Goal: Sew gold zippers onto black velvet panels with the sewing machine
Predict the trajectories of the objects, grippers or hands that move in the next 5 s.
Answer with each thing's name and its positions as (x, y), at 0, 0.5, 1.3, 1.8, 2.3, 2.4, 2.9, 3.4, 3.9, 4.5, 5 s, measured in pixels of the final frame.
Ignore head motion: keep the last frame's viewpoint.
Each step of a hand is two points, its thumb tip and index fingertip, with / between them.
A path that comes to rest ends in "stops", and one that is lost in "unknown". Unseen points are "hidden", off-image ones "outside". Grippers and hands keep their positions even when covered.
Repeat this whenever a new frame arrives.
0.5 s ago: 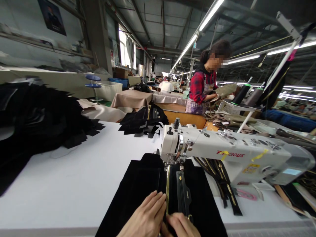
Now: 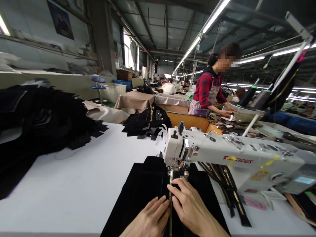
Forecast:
black velvet panel assembly with gold zipper: (165, 197) (165, 192) (165, 186) (165, 181) (165, 178) (165, 177) (164, 173) (163, 172) (163, 170) stops
left hand: (152, 228)/(172, 209) (156, 216)/(172, 202) (160, 202)/(172, 193) (161, 194)/(171, 190) (162, 187)/(172, 184) (162, 186)/(172, 185) (164, 185)/(170, 187) (164, 184)/(170, 188) (153, 188)/(167, 183) (165, 188)/(166, 192) (160, 188)/(169, 191)
right hand: (176, 195)/(166, 189) (174, 191)/(167, 184) (174, 193)/(168, 181) (176, 190)/(169, 182) (175, 186)/(169, 178) (176, 187)/(170, 175) (176, 190)/(168, 185) (176, 187)/(168, 179) (175, 188)/(167, 188) (178, 185)/(170, 185) (177, 188)/(167, 184)

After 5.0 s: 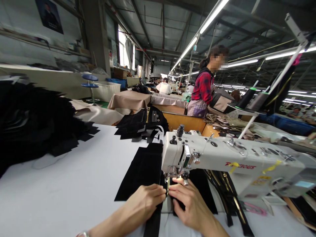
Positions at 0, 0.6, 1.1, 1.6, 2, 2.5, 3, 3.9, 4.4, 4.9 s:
black velvet panel assembly with gold zipper: (160, 177) (160, 174) (159, 171) (159, 174) (159, 174) (159, 174) (158, 170) (158, 168) (157, 163) (148, 162)
left hand: (157, 200)/(167, 203) (154, 193)/(165, 195) (154, 190)/(164, 193) (162, 193)/(161, 201) (160, 194)/(164, 199) (161, 195)/(166, 198) (161, 191)/(168, 192) (161, 189)/(169, 187) (155, 187)/(164, 180) (149, 187)/(155, 175)
right hand: (176, 199)/(165, 195) (177, 190)/(169, 191) (171, 187)/(167, 190) (180, 185)/(173, 187) (175, 190)/(170, 192) (174, 189)/(169, 193) (176, 183)/(168, 186) (179, 181)/(172, 183) (185, 178)/(177, 178) (175, 183)/(172, 185)

